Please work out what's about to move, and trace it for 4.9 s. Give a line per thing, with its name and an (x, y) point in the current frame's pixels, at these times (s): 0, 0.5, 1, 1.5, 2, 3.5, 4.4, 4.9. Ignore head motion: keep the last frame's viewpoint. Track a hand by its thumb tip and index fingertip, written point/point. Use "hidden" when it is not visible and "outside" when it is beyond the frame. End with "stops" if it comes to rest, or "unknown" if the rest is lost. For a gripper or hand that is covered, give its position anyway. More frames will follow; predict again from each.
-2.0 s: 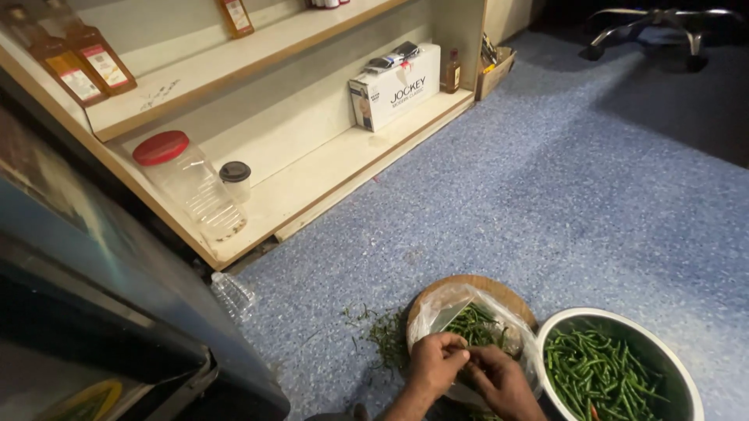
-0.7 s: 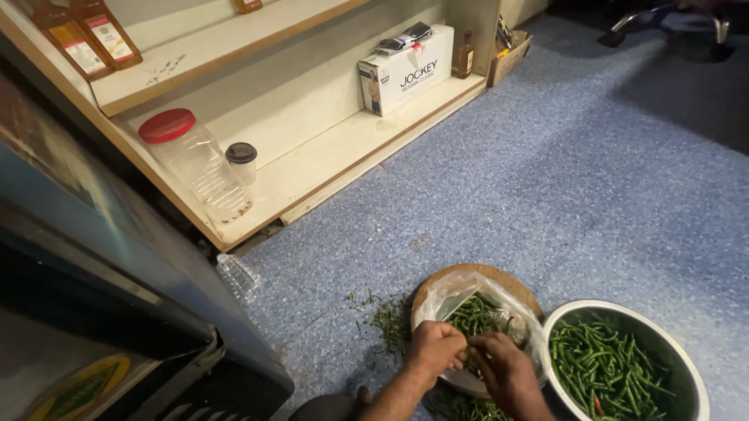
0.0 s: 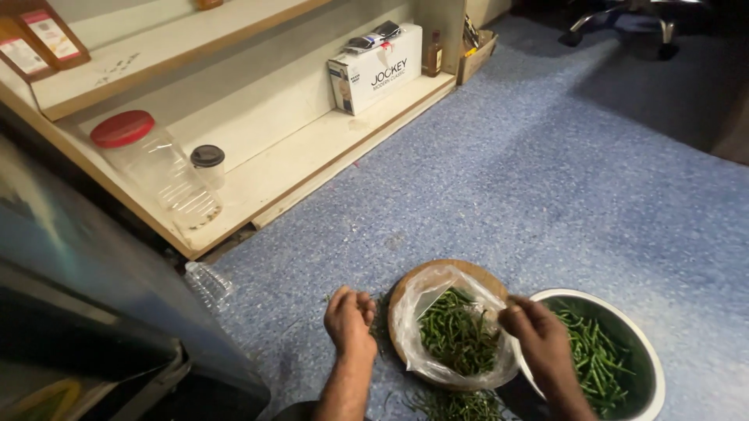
left hand: (354, 288)/(356, 287) (372, 291)/(363, 288) (450, 399)/(446, 382) (462, 362)/(450, 352) (451, 339)/(452, 336) (456, 342)/(460, 332) (456, 339)/(458, 335) (456, 346)/(457, 340)
right hand: (515, 309)/(509, 301) (566, 320)/(574, 316) (477, 350)/(471, 322) (476, 330)/(477, 323) (460, 339)/(458, 334) (475, 335)/(475, 325) (469, 340)/(468, 320) (467, 344)/(464, 327)

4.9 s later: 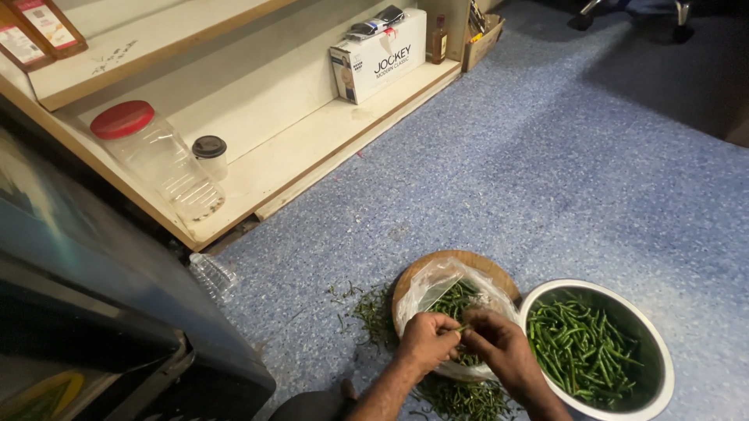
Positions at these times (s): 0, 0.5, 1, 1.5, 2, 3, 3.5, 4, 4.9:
handful of green chilies: (461, 330) (459, 328) (461, 330) (464, 329) (467, 322) (459, 324) (460, 325) (464, 325) (447, 320)
left hand: (457, 336)/(459, 330) (455, 335)/(456, 330) (456, 332)/(454, 330) (460, 329)/(461, 326) (461, 326)/(462, 318) (453, 326)/(453, 324) (455, 331)/(456, 326) (458, 326)/(458, 320) (450, 322)/(451, 309)
right hand: (468, 334)/(466, 317) (467, 337)/(464, 331) (463, 338)/(468, 337) (473, 330)/(467, 336) (473, 322)/(466, 328) (466, 334)/(464, 318) (462, 338)/(463, 333) (467, 328)/(460, 330) (456, 323)/(447, 318)

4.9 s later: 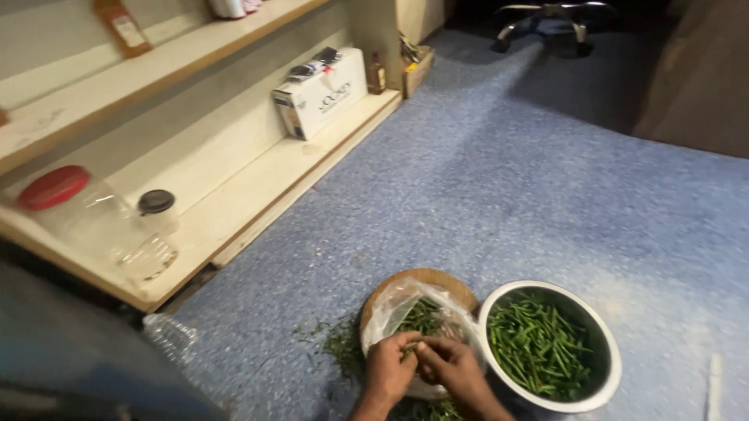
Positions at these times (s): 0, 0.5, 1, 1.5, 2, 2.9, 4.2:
left hand: (417, 348)/(417, 334) (419, 356)/(420, 332) (419, 360)/(419, 346) (406, 404)/(408, 398) (396, 373)/(402, 361) (414, 356)/(413, 356) (418, 353)/(422, 355)
right hand: (422, 348)/(414, 345) (426, 351)/(423, 354) (538, 305)/(554, 309) (421, 379)/(422, 365) (427, 368)/(427, 357) (424, 361)/(419, 354) (433, 349)/(426, 354)

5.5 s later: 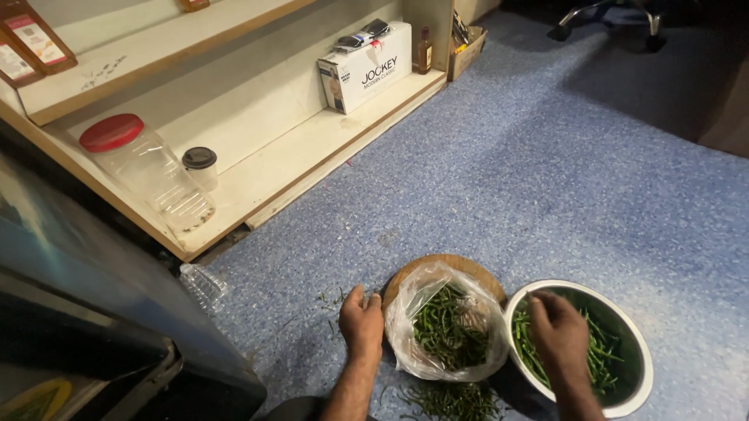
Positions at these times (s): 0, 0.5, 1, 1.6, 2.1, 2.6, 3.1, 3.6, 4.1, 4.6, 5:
left hand: (376, 295)/(363, 285) (414, 333)/(409, 328) (414, 309)/(417, 284) (415, 326)/(404, 295) (409, 355)/(412, 349) (416, 364)/(417, 356) (421, 366)/(420, 356) (435, 339)/(434, 318) (421, 323)/(422, 318) (422, 325)/(422, 319) (426, 334)/(425, 332)
right hand: (533, 300)/(534, 294) (498, 317)/(515, 301) (502, 304)/(491, 299) (484, 330)/(512, 293) (473, 350)/(475, 343) (439, 365)/(443, 355) (443, 364)/(444, 354) (445, 349)/(443, 338) (445, 345)/(443, 334) (450, 339)/(448, 327) (450, 336)/(448, 325)

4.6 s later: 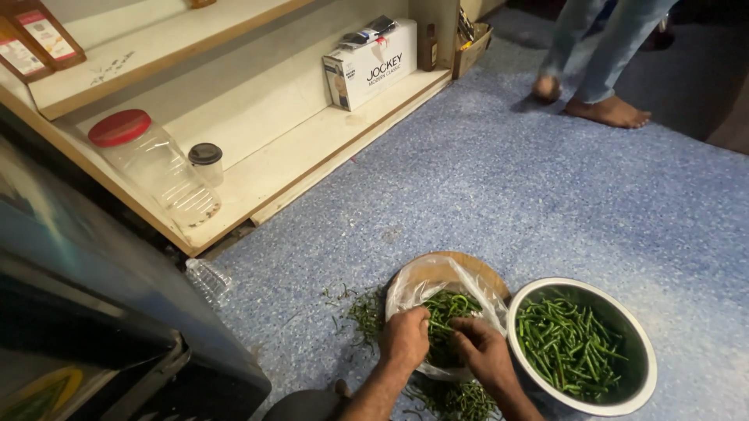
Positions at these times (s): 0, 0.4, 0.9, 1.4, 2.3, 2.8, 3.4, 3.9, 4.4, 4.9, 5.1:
handful of green chilies: (441, 327) (444, 328) (449, 330) (446, 327) (446, 328) (446, 327) (548, 302) hidden hidden hidden hidden
left hand: (428, 319)/(428, 313) (431, 328)/(431, 326) (444, 341)/(441, 338) (440, 329)/(440, 322) (438, 331)/(437, 329) (440, 324)/(444, 325) (364, 282)/(358, 274) (385, 286)/(378, 282) (413, 292)/(409, 283) (434, 321)/(433, 311) (434, 323)/(436, 311)
right hand: (456, 334)/(453, 322) (456, 331)/(453, 320) (453, 332)/(451, 318) (453, 332)/(448, 324) (453, 333)/(446, 329) (459, 326)/(447, 326) (547, 304)/(545, 295) (563, 305)/(569, 304) (462, 335)/(462, 325) (455, 347)/(453, 336) (459, 339)/(467, 336)

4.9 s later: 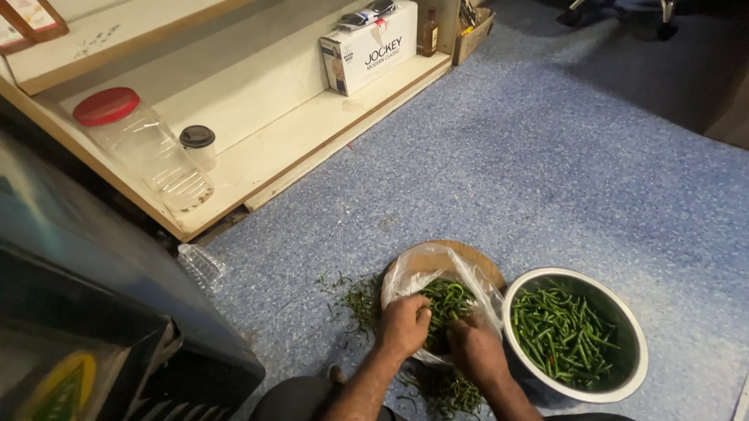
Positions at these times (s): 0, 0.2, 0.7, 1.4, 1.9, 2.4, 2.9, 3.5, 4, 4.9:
handful of green chilies: hidden hidden hidden hidden (444, 315) (447, 308) (445, 308) (573, 311) hidden hidden
left hand: (428, 310)/(427, 301) (429, 312)/(430, 301) (422, 309)/(424, 300) (426, 317)/(428, 306) (441, 317)/(438, 309) (435, 309)/(436, 303) (441, 314)/(443, 318) (434, 327)/(432, 318) (430, 344)/(428, 330) (440, 322)/(439, 305)
right hand: (449, 336)/(447, 326) (453, 328)/(460, 325) (445, 347)/(424, 314) (450, 333)/(450, 322) (448, 324)/(445, 309) (463, 312)/(451, 308) (448, 320)/(440, 303) (562, 309)/(570, 303) (455, 344)/(460, 334) (455, 320)/(452, 312)

